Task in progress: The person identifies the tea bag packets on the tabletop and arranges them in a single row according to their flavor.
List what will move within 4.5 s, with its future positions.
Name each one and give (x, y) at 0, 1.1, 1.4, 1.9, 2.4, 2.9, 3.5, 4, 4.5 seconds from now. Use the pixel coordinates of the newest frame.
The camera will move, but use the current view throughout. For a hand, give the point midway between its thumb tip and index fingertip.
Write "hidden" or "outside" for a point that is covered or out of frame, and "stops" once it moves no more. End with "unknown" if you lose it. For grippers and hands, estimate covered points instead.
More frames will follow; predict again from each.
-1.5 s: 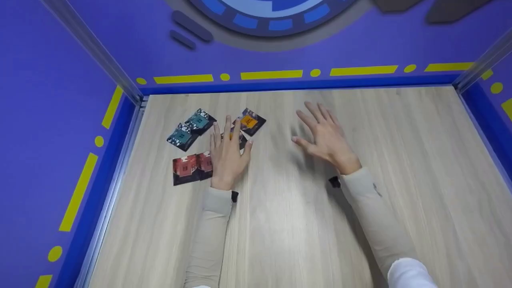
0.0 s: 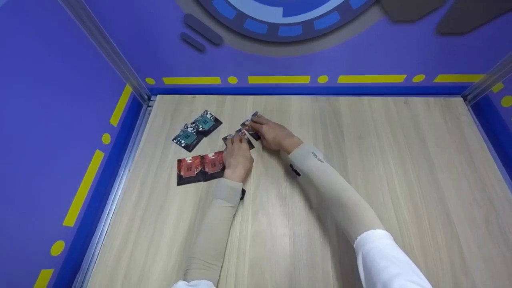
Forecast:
orange tea bag packet: (254, 126) (295, 139) (311, 143) (338, 149) (368, 158) (386, 166) (390, 168) stops
orange tea bag packet: (238, 142) (238, 141) (238, 142) (239, 142) (238, 141) (238, 141) (239, 142) (260, 146) (288, 151)
left hand: (249, 148) (249, 148) (249, 148) (249, 147) (249, 148) (249, 148) (250, 147) (269, 151) (297, 157)
right hand: (257, 131) (297, 145) (313, 150) (340, 156) (369, 163) (387, 173) (391, 176) stops

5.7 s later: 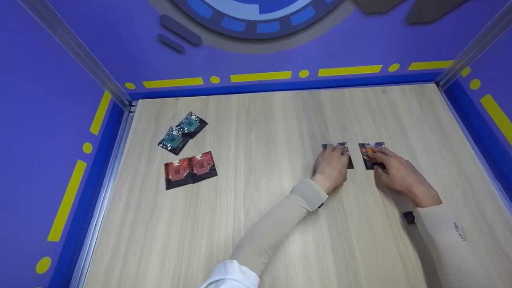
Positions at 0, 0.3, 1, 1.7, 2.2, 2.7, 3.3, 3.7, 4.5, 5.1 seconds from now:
orange tea bag packet: (337, 155) (344, 158) (348, 157) stops
red tea bag packet: (202, 166) (202, 166) (202, 166) (202, 166) (202, 166) (202, 166) (202, 166) (205, 166) (228, 164) (258, 163)
left hand: (346, 162) (354, 165) (357, 164) (318, 153) (274, 152) (227, 163) (214, 166) (217, 167) (240, 166) (269, 165)

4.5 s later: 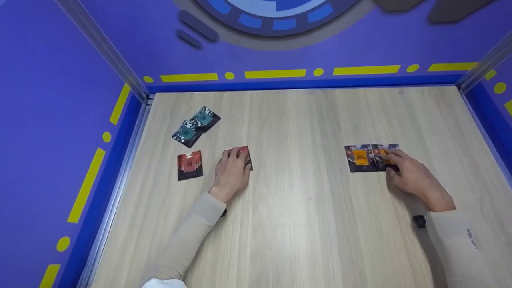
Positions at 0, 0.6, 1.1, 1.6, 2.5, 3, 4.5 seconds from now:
red tea bag packet: (238, 159) (268, 159) (291, 159) (313, 158) (334, 159) stops
left hand: (251, 161) (279, 162) (303, 161) (325, 162) (346, 163) (345, 163) (220, 156)

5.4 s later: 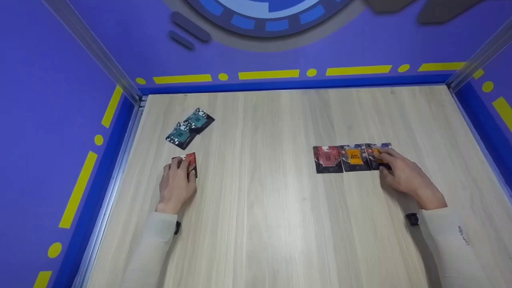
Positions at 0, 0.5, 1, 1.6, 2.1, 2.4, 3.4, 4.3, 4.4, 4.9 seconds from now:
red tea bag packet: (184, 167) (186, 167) (196, 166) (214, 165) (231, 162) (243, 160) (276, 160) (297, 160) stops
left hand: (195, 167) (198, 168) (208, 168) (226, 167) (243, 164) (254, 163) (287, 163) (309, 164) (310, 164) (305, 159)

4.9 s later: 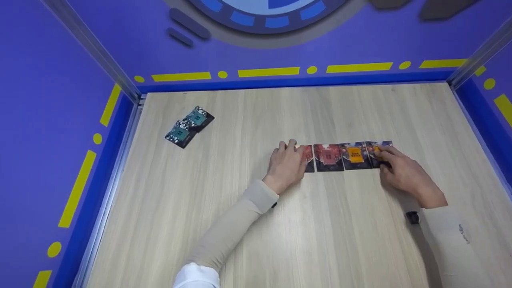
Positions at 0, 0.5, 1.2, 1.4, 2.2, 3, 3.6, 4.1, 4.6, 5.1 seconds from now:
teal tea bag packet: (180, 134) (180, 134) (180, 134) (180, 134) (180, 135) (184, 144) (195, 150) (211, 149) (226, 149) (240, 152)
left hand: (306, 157) (256, 139) (199, 129) (192, 131) (191, 135) (194, 143) (207, 151) (222, 152) (238, 153) (251, 155)

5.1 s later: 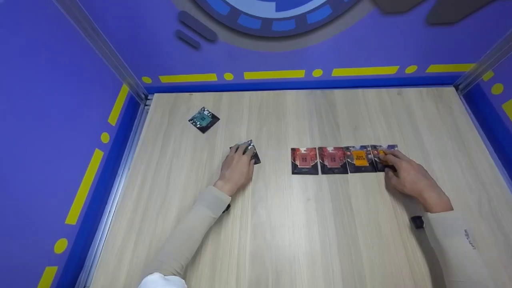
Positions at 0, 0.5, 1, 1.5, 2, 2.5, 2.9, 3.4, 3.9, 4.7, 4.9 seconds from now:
teal tea bag packet: (245, 154) (259, 155) (272, 158) (278, 160) stops
teal tea bag packet: (204, 120) (204, 120) (204, 120) (204, 120) (204, 120) (204, 120) (204, 120) (204, 120) (205, 120) (213, 129) (215, 133)
left hand: (256, 156) (269, 159) (284, 162) (288, 164) (290, 161) (263, 136) (232, 121) (214, 118) (215, 120) (224, 130) (225, 134)

